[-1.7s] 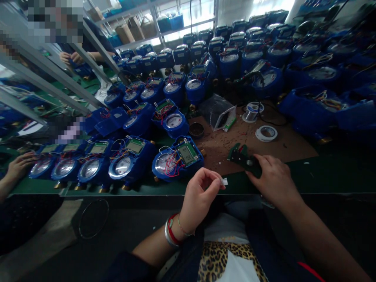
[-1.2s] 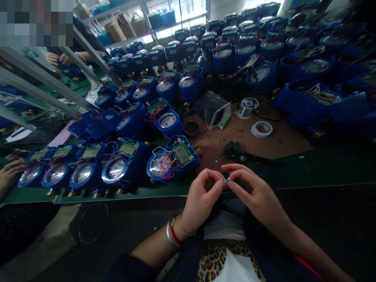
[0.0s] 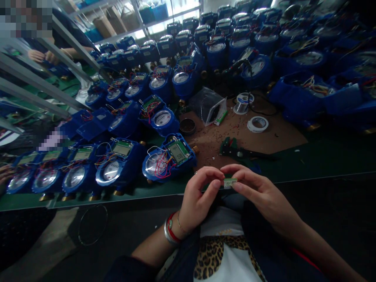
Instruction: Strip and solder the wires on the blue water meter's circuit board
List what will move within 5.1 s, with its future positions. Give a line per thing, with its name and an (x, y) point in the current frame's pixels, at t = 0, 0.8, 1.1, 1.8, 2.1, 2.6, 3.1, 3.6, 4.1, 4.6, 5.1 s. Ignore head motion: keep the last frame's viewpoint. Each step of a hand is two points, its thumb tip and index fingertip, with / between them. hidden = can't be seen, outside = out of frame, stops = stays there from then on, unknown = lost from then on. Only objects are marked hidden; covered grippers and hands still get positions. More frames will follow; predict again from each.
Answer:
small translucent white square piece: (229, 183) (308, 167) (308, 169) (315, 175) (311, 173) (303, 169) (299, 168) (297, 176) (301, 185) (298, 154) (242, 126)
left hand: (220, 182)/(225, 179) (225, 182)/(226, 185) (226, 181)/(226, 184) (224, 181)/(224, 185) (224, 181)/(224, 185) (223, 181)/(223, 185) (223, 182)/(223, 186) (222, 183)/(223, 187) (222, 182)/(223, 187) stops
right hand: (231, 184)/(232, 190) (317, 168)/(315, 173) (311, 168)/(318, 173) (319, 176)/(321, 167) (308, 171)/(319, 161) (320, 167)/(320, 164) (299, 181)/(296, 168) (303, 188)/(297, 175) (302, 185)/(297, 182) (303, 158)/(301, 150) (244, 129)/(244, 126)

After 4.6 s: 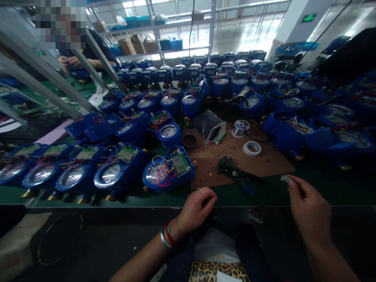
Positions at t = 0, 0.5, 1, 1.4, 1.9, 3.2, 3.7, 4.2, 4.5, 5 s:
small translucent white square piece: (286, 179) (236, 148) hidden hidden hidden (252, 151) stops
left hand: (215, 199)/(216, 203) (212, 202)/(215, 203) (209, 205)/(212, 204) (209, 204)/(211, 204) (210, 204)/(213, 204) (147, 203)/(148, 196) (131, 177)/(133, 173) (134, 170)/(136, 169) (140, 164)/(140, 163) (139, 163)/(137, 161)
right hand: (290, 184)/(288, 176) (240, 151)/(240, 149) (214, 135)/(216, 136) (211, 135)/(214, 137) (216, 137)/(216, 139) (149, 194)/(131, 186) (152, 159)/(146, 162) (163, 162)/(158, 163) (152, 158)/(158, 163) (153, 160)/(160, 164)

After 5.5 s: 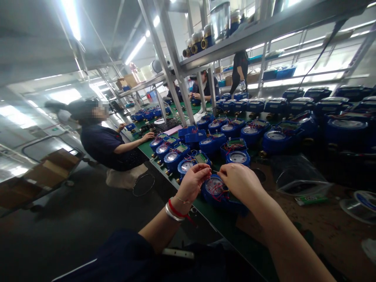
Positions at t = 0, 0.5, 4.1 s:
left hand: (211, 170)/(209, 167) (212, 170)/(210, 167) (231, 174)/(228, 172)
right hand: (221, 172)/(223, 178) (221, 172)/(222, 179) (230, 171)/(231, 174)

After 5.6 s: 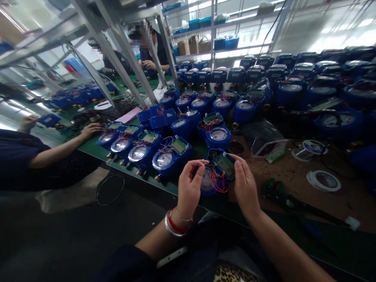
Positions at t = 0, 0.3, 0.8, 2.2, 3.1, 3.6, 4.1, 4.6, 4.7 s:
blue water meter with circuit board and wires: (217, 172) (212, 171) (211, 174) (211, 174) (211, 174) (213, 174) (221, 181) stops
round brown flux tin: (236, 147) (236, 147) (238, 148) (217, 162) (237, 148) stops
left hand: (203, 166)/(205, 166) (201, 163)/(202, 163) (204, 159)/(205, 158) (208, 162)/(211, 163) (200, 156)/(201, 159) (201, 157)/(204, 159) (211, 171)/(213, 172) (216, 173)/(218, 176) (217, 173)/(218, 176)
right hand: (237, 164)/(229, 156) (229, 159)/(223, 153) (237, 155)/(246, 140) (220, 173)/(211, 149) (235, 153)/(242, 139) (235, 163)/(229, 159) (240, 158)/(229, 156) (245, 160)/(232, 156) (251, 159)/(236, 155)

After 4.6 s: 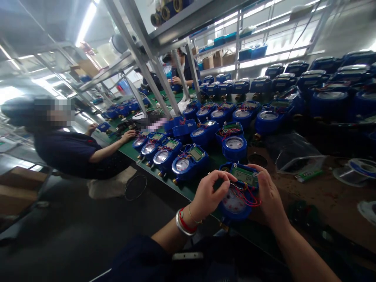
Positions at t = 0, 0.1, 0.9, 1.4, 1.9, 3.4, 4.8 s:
right hand: (262, 172)/(249, 168) (269, 172)/(253, 167) (327, 142)/(341, 135) (346, 118)/(348, 118) outside outside unknown

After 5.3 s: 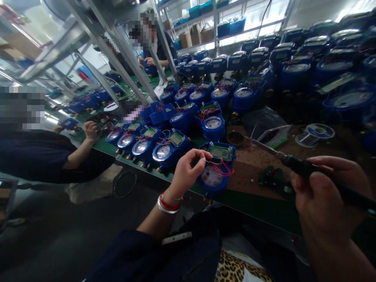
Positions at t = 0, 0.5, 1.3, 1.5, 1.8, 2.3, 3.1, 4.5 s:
black soldering iron: (314, 172) (276, 181) (269, 183) (269, 183) (268, 184) (271, 183) (282, 180) hidden
right hand: (306, 173)/(313, 164) (265, 178)/(272, 174) (251, 178)/(257, 175) (251, 178)/(258, 175) (251, 180)/(258, 175) (255, 180)/(263, 176) (267, 174)/(273, 170) unknown

